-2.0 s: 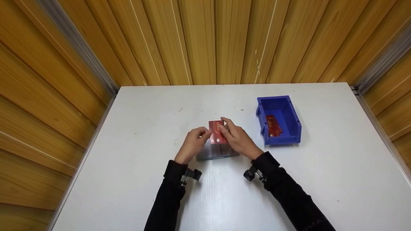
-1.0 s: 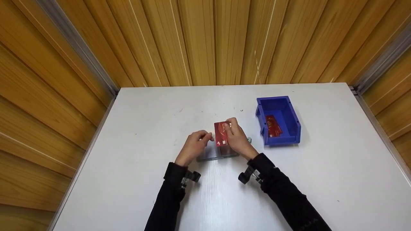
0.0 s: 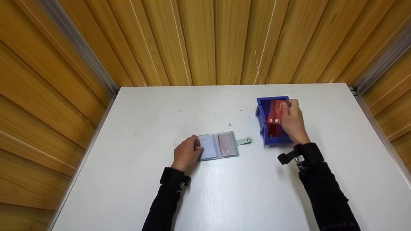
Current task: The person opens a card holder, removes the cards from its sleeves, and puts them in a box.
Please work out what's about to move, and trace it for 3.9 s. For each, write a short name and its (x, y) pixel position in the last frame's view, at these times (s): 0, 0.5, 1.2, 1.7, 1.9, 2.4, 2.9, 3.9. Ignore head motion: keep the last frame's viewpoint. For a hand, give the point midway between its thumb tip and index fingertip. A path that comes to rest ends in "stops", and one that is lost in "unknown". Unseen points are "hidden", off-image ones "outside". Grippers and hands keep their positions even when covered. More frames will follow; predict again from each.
red VIP card: (277, 112) (284, 115) (270, 122) (269, 121) (269, 120) (269, 120) (271, 122) (273, 126)
right hand: (286, 105) (293, 108) (273, 121) (275, 119) (273, 120) (272, 122) (253, 110) (227, 143)

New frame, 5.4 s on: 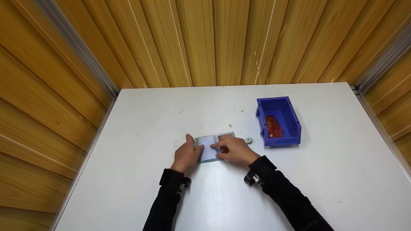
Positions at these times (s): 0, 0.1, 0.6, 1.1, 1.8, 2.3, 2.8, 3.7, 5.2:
red VIP card: hidden hidden (227, 145) (227, 145) (227, 145) (227, 145) (227, 145) (225, 145) (216, 145)
left hand: (202, 146) (203, 148) (203, 149) (203, 149) (223, 149) (226, 147) (224, 147) (222, 142) (214, 148)
right hand: (217, 153) (217, 154) (229, 146) (234, 146) stops

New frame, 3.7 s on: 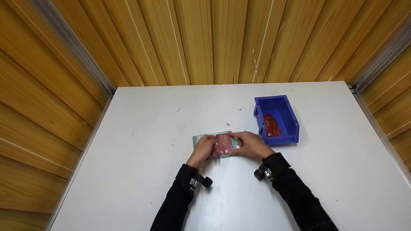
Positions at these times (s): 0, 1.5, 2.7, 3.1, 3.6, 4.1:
red VIP card: (223, 144) (214, 144) (214, 132) (218, 134) (221, 136) (245, 121)
left hand: (220, 142) (212, 147) (211, 138) (215, 139) (220, 141) (213, 143)
right hand: (232, 145) (232, 145) (232, 142) (229, 129) (227, 134) (254, 119)

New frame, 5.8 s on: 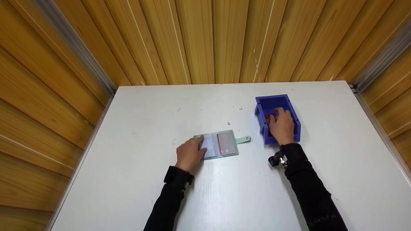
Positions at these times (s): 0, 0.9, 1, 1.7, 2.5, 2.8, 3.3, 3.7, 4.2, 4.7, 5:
left hand: (208, 145) (208, 145) (208, 145) (205, 131) (213, 145) (222, 145) (222, 145) (222, 140) (222, 146) (223, 147) (218, 146)
right hand: (275, 114) (229, 143) (229, 145) (218, 149) (232, 144) stops

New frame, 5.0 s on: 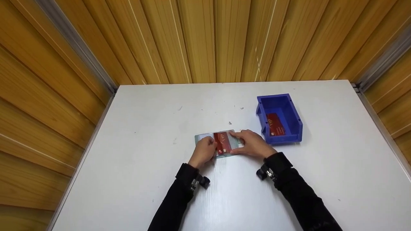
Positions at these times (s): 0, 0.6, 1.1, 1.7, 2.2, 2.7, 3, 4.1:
red VIP card: (222, 143) (214, 131) (217, 134) (221, 137) (244, 121) (286, 109) (280, 114) (272, 120)
left hand: (219, 146) (211, 137) (214, 139) (220, 142) (214, 143) (209, 147) stops
right hand: (233, 144) (233, 144) (230, 128) (229, 132) (253, 117) (296, 106) (289, 110) (275, 121)

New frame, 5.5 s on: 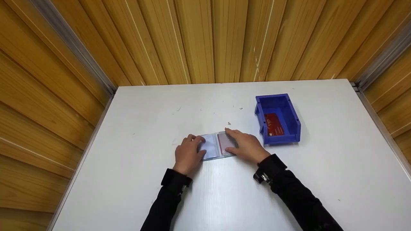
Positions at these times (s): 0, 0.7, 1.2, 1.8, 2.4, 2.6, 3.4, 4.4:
red VIP card: hidden hidden (226, 142) (226, 142) (226, 142) (226, 142) (226, 142) (212, 134)
left hand: (208, 148) (208, 147) (205, 138) (207, 146) (221, 147) (224, 144) (225, 149) (210, 141)
right hand: (229, 141) (227, 136) (216, 145) (231, 145) stops

